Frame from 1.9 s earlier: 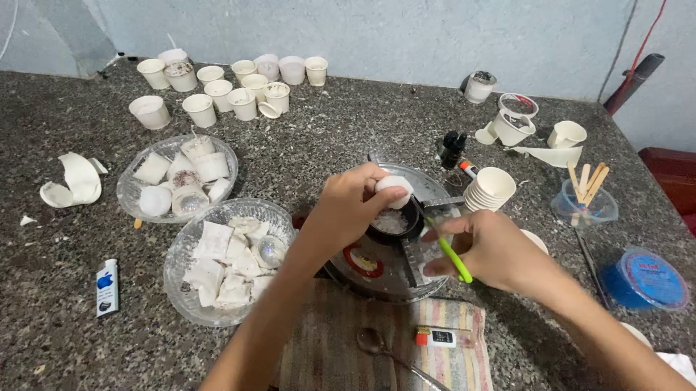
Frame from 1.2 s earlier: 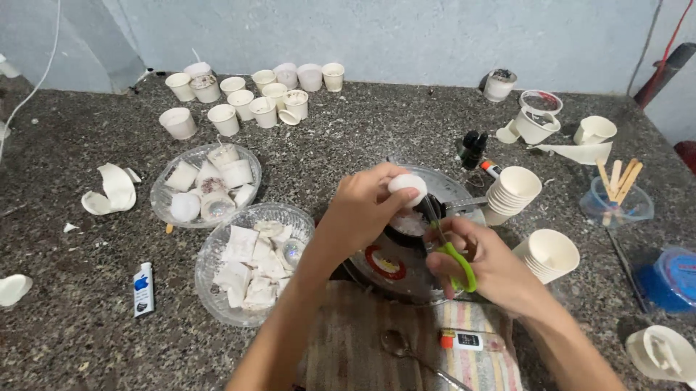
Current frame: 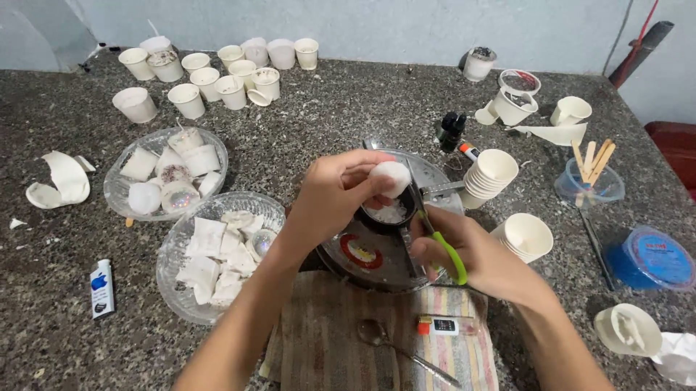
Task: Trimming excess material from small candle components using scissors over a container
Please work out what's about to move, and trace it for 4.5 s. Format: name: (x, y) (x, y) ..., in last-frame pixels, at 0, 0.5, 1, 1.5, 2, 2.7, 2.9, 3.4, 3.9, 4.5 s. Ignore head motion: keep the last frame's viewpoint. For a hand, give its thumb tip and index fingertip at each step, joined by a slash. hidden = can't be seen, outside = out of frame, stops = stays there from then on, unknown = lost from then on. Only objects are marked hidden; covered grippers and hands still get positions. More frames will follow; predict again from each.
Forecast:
green-handled scissors: (433, 231) (429, 224) (428, 226) (431, 222) (431, 216) (424, 229) (423, 227) (421, 218) stops
left hand: (392, 179)/(394, 163) (393, 177)/(394, 159) (394, 175)/(394, 156) (397, 176)/(397, 166) (394, 174)/(394, 170) (395, 165)/(400, 169) (393, 164)/(400, 168) (390, 166)/(396, 173) stops
right hand: (413, 243)/(412, 256) (405, 233)/(414, 253) (408, 232)/(410, 252) (412, 231)/(412, 251) (402, 251)/(398, 253) (404, 232)/(394, 252) (401, 227)/(392, 252) (401, 218)/(400, 248) (399, 212)/(403, 244) (386, 225)/(402, 249)

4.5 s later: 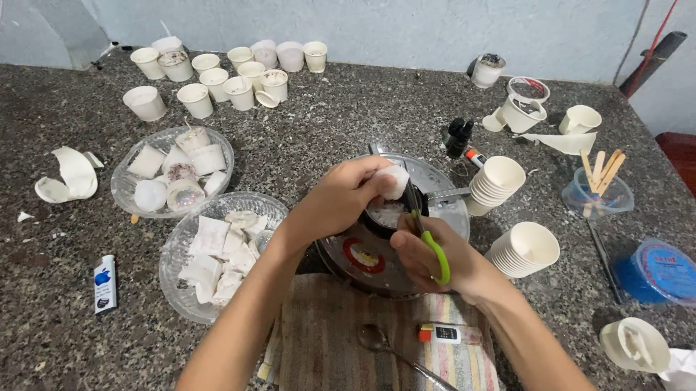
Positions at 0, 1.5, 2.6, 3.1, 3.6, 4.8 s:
white wax candle piece: (394, 181) (403, 175) (404, 174) (412, 177) (394, 170) (388, 188)
left hand: (393, 173)/(399, 180) (412, 185)/(395, 174) (406, 185)/(391, 174) (414, 193)/(399, 179) (407, 179)/(393, 167) (390, 182)/(389, 190)
right hand: (389, 230)/(404, 255) (403, 227)/(405, 251) (395, 222)/(406, 253) (404, 221)/(405, 251) (393, 222)/(400, 244) (406, 255)/(414, 277)

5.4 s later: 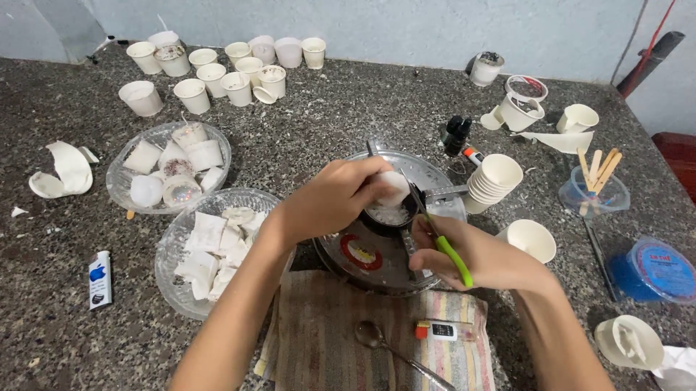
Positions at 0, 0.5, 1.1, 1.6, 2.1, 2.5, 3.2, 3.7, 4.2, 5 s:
white wax candle piece: (391, 188) (393, 192) (396, 172) (401, 179) (395, 175) (398, 177) (395, 173) (398, 171) (403, 170) (393, 158)
left hand: (399, 182)/(396, 186) (399, 180)/(393, 196) (403, 177)/(388, 173) (415, 188)/(385, 189) (403, 184)/(383, 188) (402, 183)/(380, 196) (405, 185)/(397, 168) (396, 178)/(399, 155) (397, 171)/(400, 156) (406, 174)/(395, 144)
right hand: (413, 259)/(426, 264) (412, 265)/(428, 268) (414, 246)/(406, 253) (403, 240)/(410, 252) (392, 234)/(416, 255) (396, 237)/(401, 255) (405, 227)/(409, 248) (413, 239)/(406, 253) (395, 241)/(402, 247) (393, 237)/(391, 237)

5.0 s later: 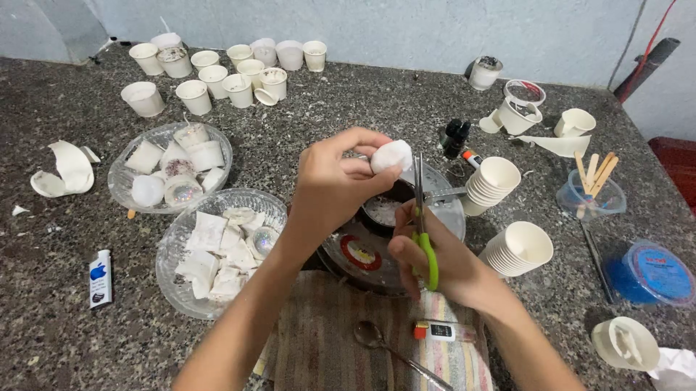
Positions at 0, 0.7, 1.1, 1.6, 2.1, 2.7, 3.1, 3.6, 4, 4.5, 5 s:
white wax candle piece: (391, 159) (390, 169) (391, 166) (395, 169) (394, 172) (388, 167) (396, 173) (399, 172) (397, 169) (393, 162) (393, 157)
left hand: (404, 174)/(393, 145) (403, 181)/(392, 160) (399, 180)/(389, 153) (403, 185)/(399, 160) (407, 186)/(398, 168) (392, 181)/(392, 158) (414, 185)/(404, 173) (415, 179)/(402, 174) (413, 175)/(403, 163) (401, 178)/(395, 151) (394, 162)/(391, 141)
right hand: (391, 237)/(389, 237) (385, 230)/(401, 246) (394, 237)/(389, 241) (389, 246)/(389, 243) (391, 234)/(392, 254) (410, 217)/(408, 255) (380, 251)/(403, 252) (389, 250)/(401, 248) (400, 235)/(399, 251) (397, 229)/(404, 250) (409, 227)/(396, 245)

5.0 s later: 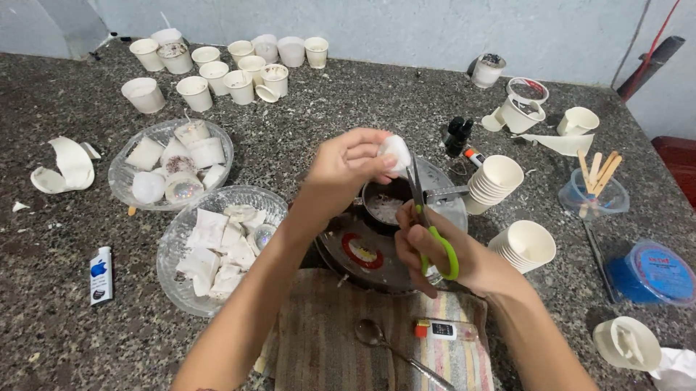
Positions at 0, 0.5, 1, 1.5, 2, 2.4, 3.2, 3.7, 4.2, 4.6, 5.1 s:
white wax candle piece: (395, 154) (404, 166) (399, 158) (405, 161) (415, 161) (421, 158) (411, 162) (401, 158) (407, 165) (402, 163) (405, 169)
left hand: (396, 159)/(393, 138) (406, 171)/(402, 150) (396, 157)/(400, 140) (400, 155)/(402, 143) (417, 162)/(408, 141) (423, 171)/(416, 139) (414, 177)/(411, 153) (407, 170)/(401, 153) (410, 181)/(404, 157) stops
right hand: (411, 225)/(398, 243) (402, 240)/(399, 248) (401, 225)/(408, 246) (396, 223)/(394, 240) (403, 219)/(401, 230) (402, 216)/(396, 229) (382, 245)/(419, 240) (395, 232)/(417, 249) (377, 247)/(409, 245) (395, 236)/(417, 254) (378, 251)/(411, 245)

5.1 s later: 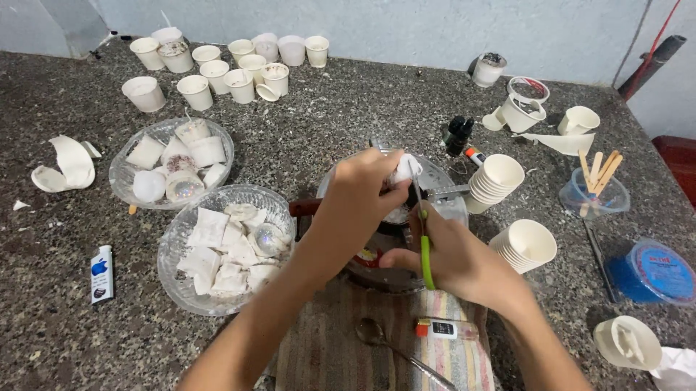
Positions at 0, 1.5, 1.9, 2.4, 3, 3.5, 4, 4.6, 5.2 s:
green-handled scissors: (424, 229) (431, 224) (433, 223) (436, 222) (431, 225) (436, 215) (436, 212) (432, 220) (429, 225)
left hand: (407, 182)/(402, 159) (414, 178)/(412, 152) (414, 177)/(413, 148) (406, 167)/(407, 143) (404, 171)/(410, 148) (404, 163)/(405, 144) (405, 170)/(403, 144) (403, 166)/(400, 141) (409, 175)/(410, 160)
right hand: (378, 250)/(412, 245) (389, 239)/(417, 243) (388, 246)/(419, 237) (399, 237)/(423, 238) (385, 250)/(413, 237) (397, 234)/(422, 241) (411, 229)/(410, 215) (402, 228)/(397, 249) (392, 246)/(415, 256)

